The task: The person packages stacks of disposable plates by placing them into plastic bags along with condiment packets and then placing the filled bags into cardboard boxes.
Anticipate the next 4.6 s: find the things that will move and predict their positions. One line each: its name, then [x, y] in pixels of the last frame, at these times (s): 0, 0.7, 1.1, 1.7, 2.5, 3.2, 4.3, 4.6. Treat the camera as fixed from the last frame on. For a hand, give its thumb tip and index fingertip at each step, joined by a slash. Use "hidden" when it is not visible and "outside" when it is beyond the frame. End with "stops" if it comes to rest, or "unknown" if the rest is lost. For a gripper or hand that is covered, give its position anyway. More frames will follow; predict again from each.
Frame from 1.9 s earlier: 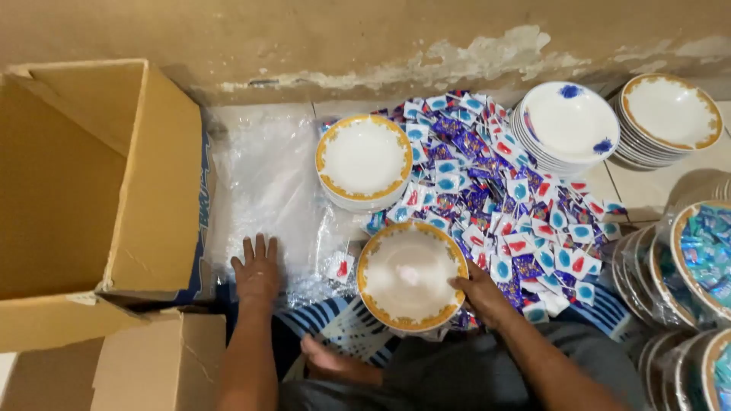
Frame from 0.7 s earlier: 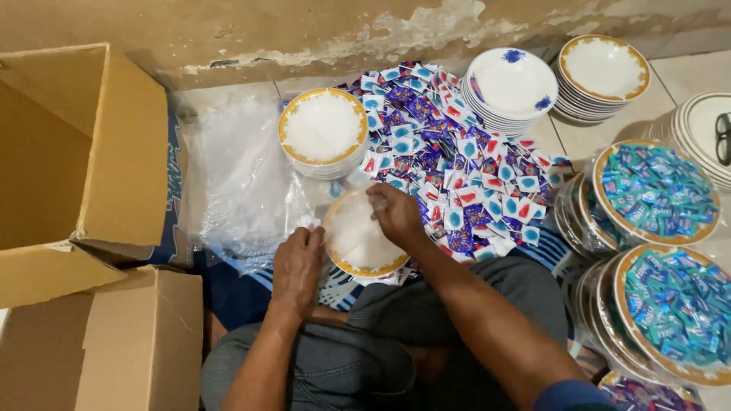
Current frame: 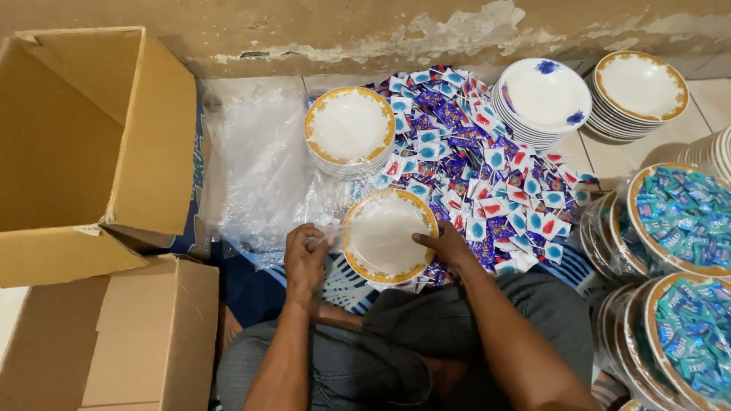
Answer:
white plate with gold rim: [389, 235] [467, 236] [380, 294] [387, 254] [357, 259] [359, 265] [369, 254] [368, 257]
clear plastic bag: [363, 217] [355, 203] [355, 204] [375, 205] [358, 219] [359, 223] [363, 227] [364, 228]
left hand: [327, 240]/[321, 237] [316, 235]/[311, 234] [318, 242]/[317, 240] [334, 263]/[343, 250] [317, 270]/[304, 254] [312, 266]/[305, 259] [314, 258]/[313, 264] [310, 263]/[313, 266]
right hand: [407, 238]/[429, 228] [510, 251]/[514, 236] [427, 289]/[411, 282] [426, 265]/[421, 262] [428, 250]/[416, 250] [418, 244]/[419, 260] [408, 244]/[415, 248] [408, 251]/[416, 231]

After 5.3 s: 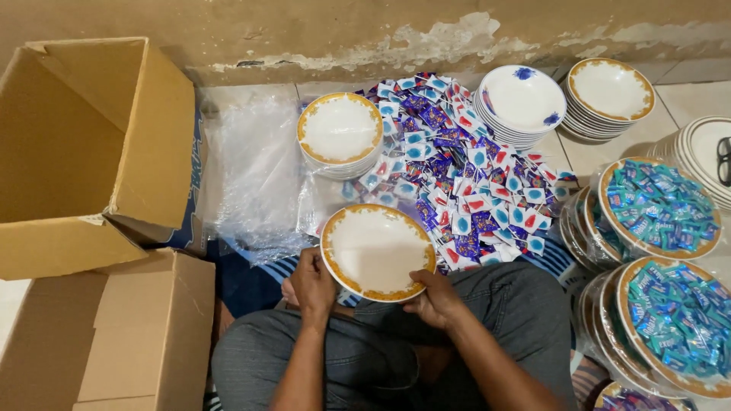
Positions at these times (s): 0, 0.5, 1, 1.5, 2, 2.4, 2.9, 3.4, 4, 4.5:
white plate with gold rim: [378, 252] [387, 239] [370, 233] [365, 183] [378, 237] [375, 235] [378, 230] [382, 231] [375, 224] [369, 200]
clear plastic bag: [365, 223] [369, 222] [370, 230] [360, 156] [381, 244] [379, 242] [382, 240] [386, 239] [375, 232] [365, 196]
left hand: [321, 255]/[324, 253] [358, 274]/[356, 272] [322, 251]/[324, 251] [280, 153]/[284, 155] [333, 265]/[329, 263] [365, 272]/[360, 272] [351, 257]/[348, 251] [363, 252]/[358, 256] [358, 240]/[361, 247] [297, 231]/[312, 223]
right hand: [411, 271]/[406, 276] [409, 250]/[420, 251] [423, 221]/[420, 232] [439, 116]/[431, 135] [439, 242]/[445, 253] [432, 229]/[424, 228] [420, 226]/[417, 231] [423, 215]/[425, 217] [385, 254]/[378, 220] [388, 156]/[380, 155]

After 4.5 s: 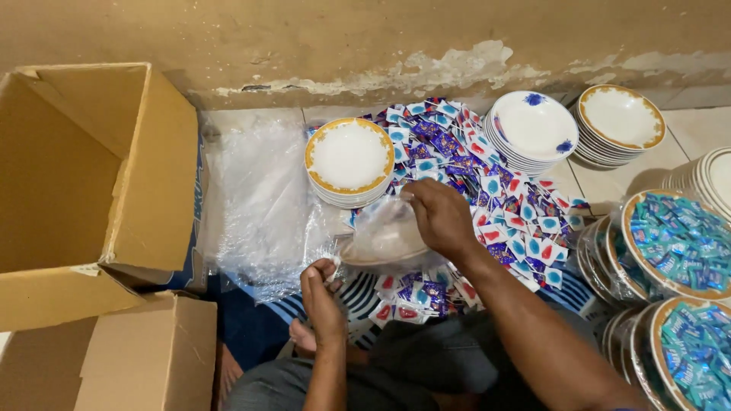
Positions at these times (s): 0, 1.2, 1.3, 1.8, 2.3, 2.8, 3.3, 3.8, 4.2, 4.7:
white plate with gold rim: [385, 236] [353, 164] stops
clear plastic bag: [380, 231] [357, 173] stops
bunch of blue-white and purple lollipops: hidden hidden hidden hidden hidden hidden hidden [395, 266] [351, 281] [356, 274]
bunch of blue-white lollipops: hidden hidden hidden hidden hidden hidden [444, 244] [471, 234] [448, 252] [474, 240]
left hand: [310, 273]/[325, 262] [369, 267]/[374, 275] [369, 268]/[376, 275] [373, 267]/[374, 272] [364, 275]/[362, 283] [363, 295]/[355, 302] [397, 293]/[386, 291] [408, 296]/[411, 279] [354, 286]/[349, 272] [391, 259]/[387, 251]
right hand: [411, 195]/[401, 193] [365, 213]/[358, 192] [364, 207]/[358, 199] [360, 197]/[351, 169] [491, 245]/[484, 246] [442, 275]/[431, 274] [448, 256]/[452, 252] [459, 242]/[467, 232] [447, 263]/[452, 253] [462, 245]/[466, 243]

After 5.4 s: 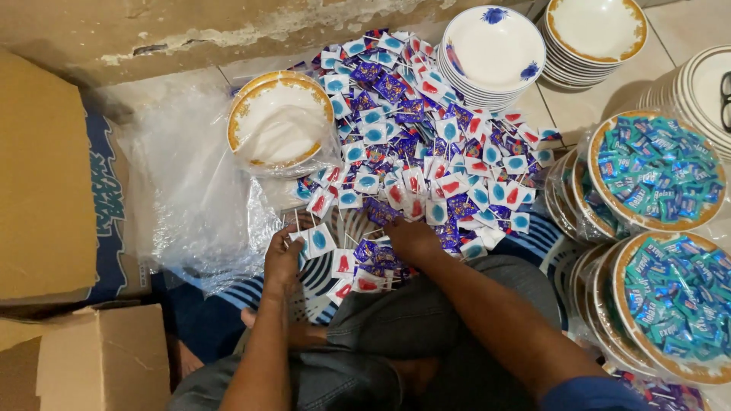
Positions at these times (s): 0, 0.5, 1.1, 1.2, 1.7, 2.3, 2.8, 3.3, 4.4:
bunch of blue-white and purple lollipops: [313, 241] [314, 255] [308, 262] [310, 261] [307, 259] [315, 264] [308, 256] [311, 263] [297, 223]
bunch of blue-white lollipops: [414, 206] [403, 211] [410, 219] [413, 219] [432, 219] [430, 226] [429, 232] [419, 231] [250, 132]
left hand: [301, 240]/[296, 228] [307, 245]/[302, 243] [304, 244]/[299, 252] [303, 243]/[301, 250] [298, 247]/[289, 244] [309, 281]/[304, 252] [301, 265]/[289, 252] [305, 265]/[294, 252] [297, 227]/[285, 225]
right hand: [393, 237]/[386, 231] [392, 222]/[397, 208] [406, 232]/[419, 225] [406, 240]/[423, 232] [430, 237]/[432, 239] [403, 261]/[417, 251] [421, 243]/[425, 252] [396, 240]/[392, 238] [288, 137]/[302, 142]

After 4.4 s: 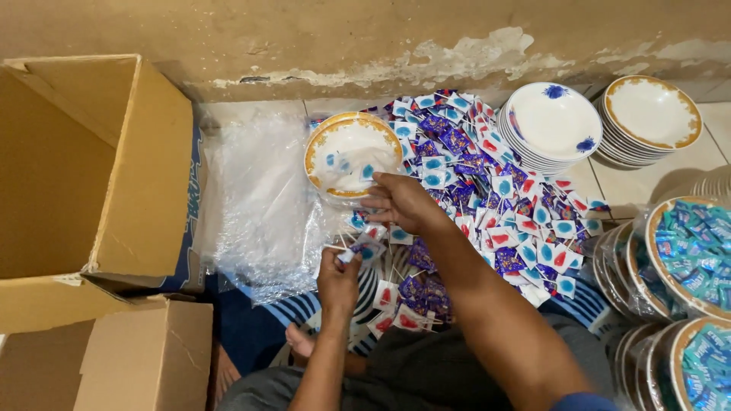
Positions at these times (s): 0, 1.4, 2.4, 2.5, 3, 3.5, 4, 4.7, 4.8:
bunch of blue-white and purple lollipops: [362, 251] [355, 180] stops
bunch of purple lollipops: hidden hidden [378, 284] [384, 287] [369, 286] [363, 276] stops
left hand: [360, 254]/[350, 250] [379, 274]/[370, 275] [385, 286]/[377, 279] [397, 288]/[383, 283] [368, 277]/[361, 274] [365, 274]/[353, 271] [369, 277]/[355, 273] stops
right hand: [373, 173]/[377, 179] [420, 243]/[415, 240] [403, 279]/[402, 271] [391, 287]/[394, 276] [424, 267]/[422, 262] [391, 290]/[389, 296] [431, 275]/[423, 264] [481, 266]/[488, 272] [483, 265]/[500, 265]

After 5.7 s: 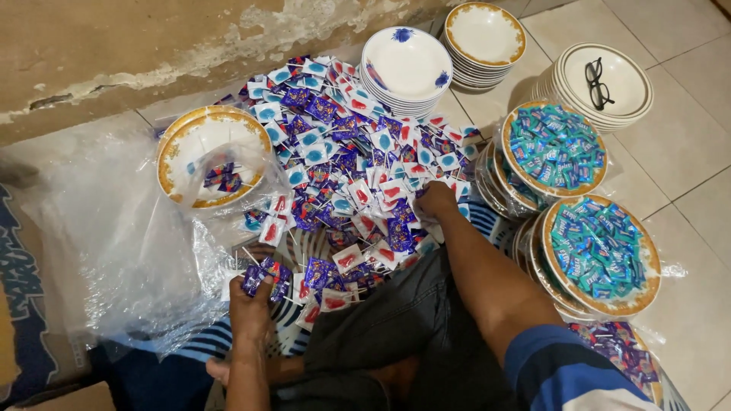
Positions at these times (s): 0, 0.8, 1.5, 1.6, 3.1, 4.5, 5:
bunch of purple lollipops: [266, 277] [259, 276] [249, 266] [252, 258] [217, 179] stops
handful of blue-white lollipops: hidden [367, 202] [224, 175] [203, 159] stops
left hand: [269, 278]/[257, 276] [257, 279]/[245, 279] [250, 272]/[240, 269] [254, 259]/[244, 257] [264, 275]/[261, 276] [277, 276]/[269, 276] [301, 276]/[294, 278]
right hand: [417, 204]/[423, 199] [363, 197]/[366, 199] [231, 186]/[245, 180] [258, 188]/[259, 183] [438, 195]/[441, 195] [431, 148]/[438, 151] [401, 180]/[414, 172]

